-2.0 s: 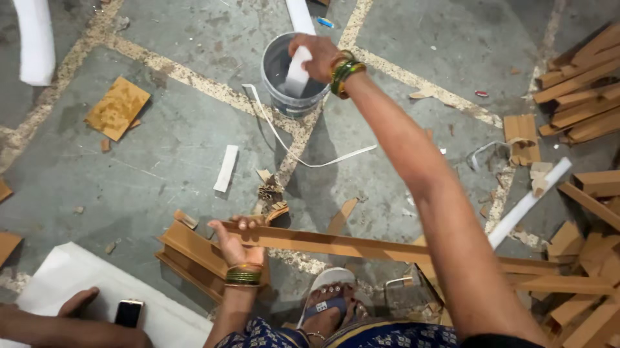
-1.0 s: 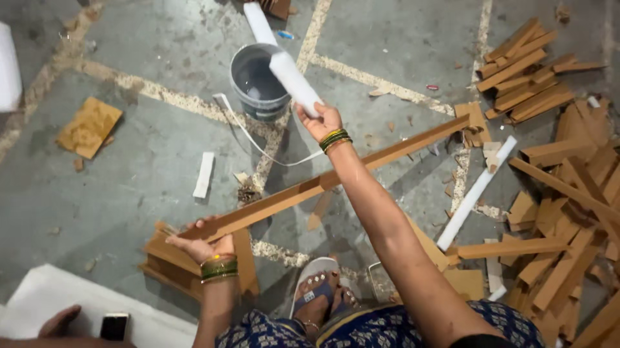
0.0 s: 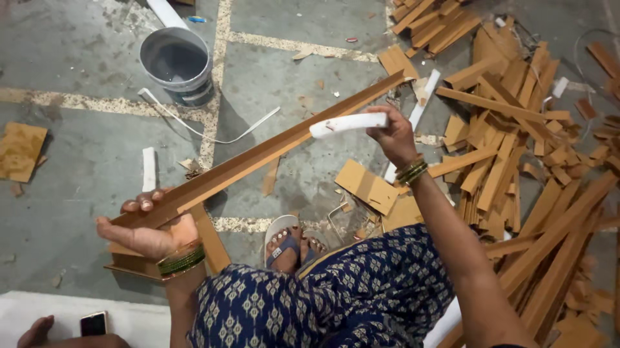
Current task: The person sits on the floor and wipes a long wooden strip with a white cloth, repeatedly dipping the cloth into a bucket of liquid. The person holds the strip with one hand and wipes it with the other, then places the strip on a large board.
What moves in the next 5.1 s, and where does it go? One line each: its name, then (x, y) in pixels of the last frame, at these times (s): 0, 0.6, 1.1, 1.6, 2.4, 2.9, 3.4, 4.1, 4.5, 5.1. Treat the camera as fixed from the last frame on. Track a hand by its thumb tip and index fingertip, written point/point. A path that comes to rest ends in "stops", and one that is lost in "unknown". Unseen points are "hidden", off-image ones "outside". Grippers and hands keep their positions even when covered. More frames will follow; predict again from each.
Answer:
white foam wiping piece: (349, 123) (327, 135) (281, 155) (355, 110) (231, 174) (338, 124) (221, 197) (248, 178) (243, 160) (229, 170)
long brown angled strip with wet sheen: (266, 152) (265, 155) (269, 148) (271, 144) (267, 148) (262, 149) (263, 144) (286, 136) (290, 134) (287, 139)
left hand: (95, 221)/(133, 214) (95, 227)/(140, 216) (94, 220)/(135, 216) (105, 205)/(146, 210) (93, 223)/(138, 211) (111, 215)/(148, 199) (106, 217)/(131, 174) (141, 199)/(170, 156) (145, 201)/(173, 157) (146, 202)/(174, 155)
right hand: (366, 132)/(369, 112) (333, 141)/(328, 130) (301, 163)/(297, 156) (381, 114)/(369, 106) (244, 191)/(232, 182) (345, 134)/(348, 119) (244, 204)/(239, 198) (256, 193)/(244, 184) (261, 173)/(255, 108) (217, 204)/(209, 161)

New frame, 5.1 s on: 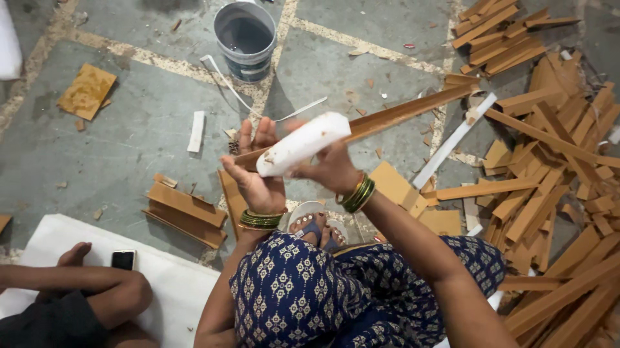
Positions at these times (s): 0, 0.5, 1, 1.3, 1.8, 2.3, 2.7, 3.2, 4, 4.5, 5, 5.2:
white foam wiping piece: (303, 144) (306, 181) (321, 142) (273, 119) (242, 19) (246, 8) (277, 51) outside (332, 161) (323, 145) (300, 163) (317, 158)
long brown angled strip with wet sheen: (356, 128) (360, 127) (367, 126) (356, 116) (347, 102) (348, 104) (357, 110) (365, 116) (377, 114) (374, 115) (372, 109) (374, 109)
left hand: (218, 159)/(247, 122) (227, 156)/(253, 119) (225, 162)/(256, 121) (217, 154)/(245, 123) (221, 138)/(247, 125) (221, 141)/(246, 126) (229, 149)/(254, 131) (230, 152)/(255, 131) (240, 140)/(267, 110) (236, 143)/(263, 110) (237, 146)/(267, 109) (252, 138)/(273, 110)
right hand: (284, 174)/(287, 131) (287, 157)/(280, 151) (282, 150)/(291, 130) (259, 134)/(255, 116) (247, 30)/(244, 19) (248, 14)/outside (278, 57)/(277, 41) outside (317, 157)/(317, 139) (306, 144)/(313, 127) (292, 166)/(291, 143) (305, 173)/(304, 140)

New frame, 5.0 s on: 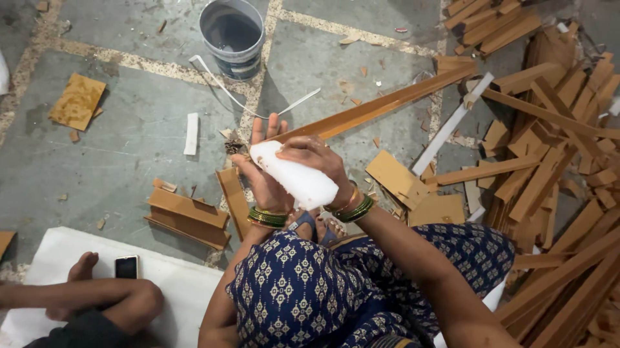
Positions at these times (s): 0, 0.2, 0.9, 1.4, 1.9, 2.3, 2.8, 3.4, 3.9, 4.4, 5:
white foam wiping piece: (294, 174) (311, 166) (368, 139) (287, 173) (455, 95) outside (569, 193) (440, 160) (391, 118) (378, 142) (374, 150)
long brown angled strip with wet sheen: (363, 112) (366, 112) (390, 109) (366, 129) (324, 132) (329, 41) (417, 87) (410, 109) (424, 112) (431, 121) (434, 120)
left hand: (231, 159)/(258, 118) (245, 150)/(264, 119) (286, 148)/(301, 135) (207, 164)/(233, 125) (72, 143)/(165, 150) outside/(83, 117) (206, 71)/(259, 73) (254, 83)/(294, 104) (287, 98)/(311, 116) (288, 113)/(317, 133) (299, 111)/(321, 73)
right hand: (286, 176)/(284, 154) (300, 181)/(296, 150) (355, 138)/(352, 126) (281, 177)/(274, 154) (479, 106)/(449, 87) outside (559, 193)/(560, 167) (413, 152)/(430, 130) (363, 127)/(379, 106) (363, 137)/(374, 125) (349, 144)/(370, 124)

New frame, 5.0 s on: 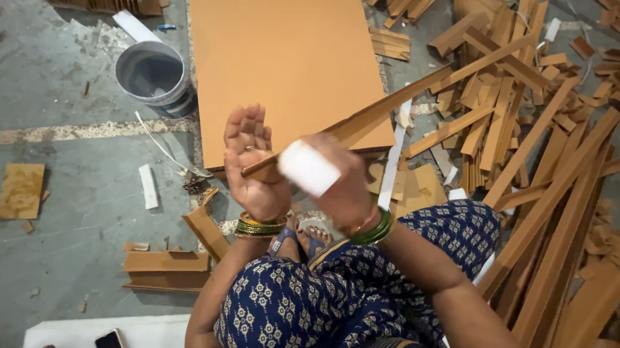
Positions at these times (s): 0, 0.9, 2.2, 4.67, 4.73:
white foam wiping piece: (308, 167) (401, 93) (415, 86) (148, 74) (146, 69)
long brown angled strip with wet sheen: (354, 124) (353, 122) (270, 129) hidden hidden
left hand: (226, 154)/(237, 112) (207, 156)/(244, 178) (219, 179)/(233, 109) unknown
right hand: (284, 168)/(297, 145) (389, 98)/(403, 86) (393, 89)/(404, 85) (158, 84)/(146, 69) (154, 80)/(139, 62)

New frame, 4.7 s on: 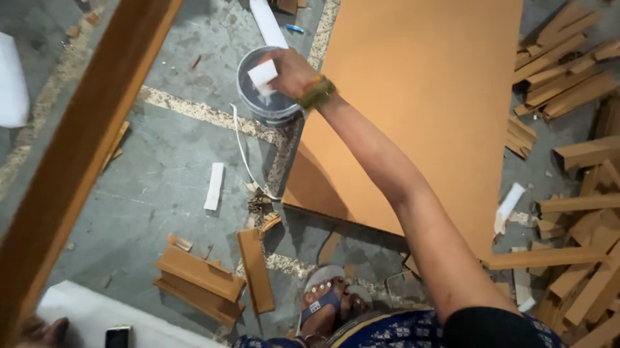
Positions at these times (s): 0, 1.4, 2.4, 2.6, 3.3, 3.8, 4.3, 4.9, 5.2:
white foam wiping piece: (263, 77) (599, 302) (480, 263) (484, 259) (484, 259) (484, 259) (484, 259) (469, 264) (484, 279)
long brown angled strip with wet sheen: hidden (343, 183) (363, 220) (362, 222) (373, 227) (360, 223) (356, 222) (356, 226) (351, 227)
long brown angled strip: outside outside outside outside outside (505, 152) outside stops
right hand: (264, 88)/(258, 66) (561, 289)/(553, 249) (494, 263)/(511, 243) (567, 329)/(593, 333) (570, 295)/(616, 289) (500, 90)/(575, 51) (501, 274)/(510, 246) (474, 259)/(477, 239) (476, 264)/(482, 256)

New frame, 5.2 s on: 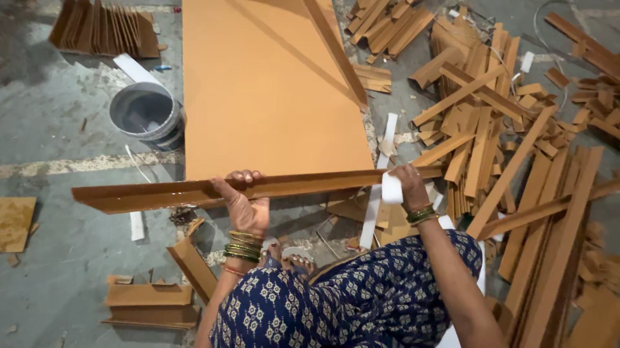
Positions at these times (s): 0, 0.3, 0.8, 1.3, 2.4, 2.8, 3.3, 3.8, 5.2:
white foam wiping piece: (391, 187) (411, 183) (360, 193) (422, 173) (376, 209) (433, 183) (430, 180) (448, 159) (324, 195)
long brown angled strip with wet sheen: (257, 187) (249, 190) (261, 191) (247, 196) (247, 196) (245, 178) (294, 97) (253, 127) (137, 204)
left hand: (212, 180)/(238, 182) (207, 185)/(234, 188) (212, 187)/(237, 189) (221, 198)/(241, 183) (280, 188)/(288, 186) (239, 171)/(260, 171) (189, 68)/(212, 66) outside/(52, 115) (50, 240)/(127, 199)
right hand: (391, 183)/(390, 173) (404, 180)/(408, 171) (371, 190)/(369, 179) (415, 170)/(416, 165) (379, 208)/(377, 199) (413, 177)/(427, 165) (391, 173)/(399, 159) (393, 162)/(402, 141) (324, 176)/(332, 165)

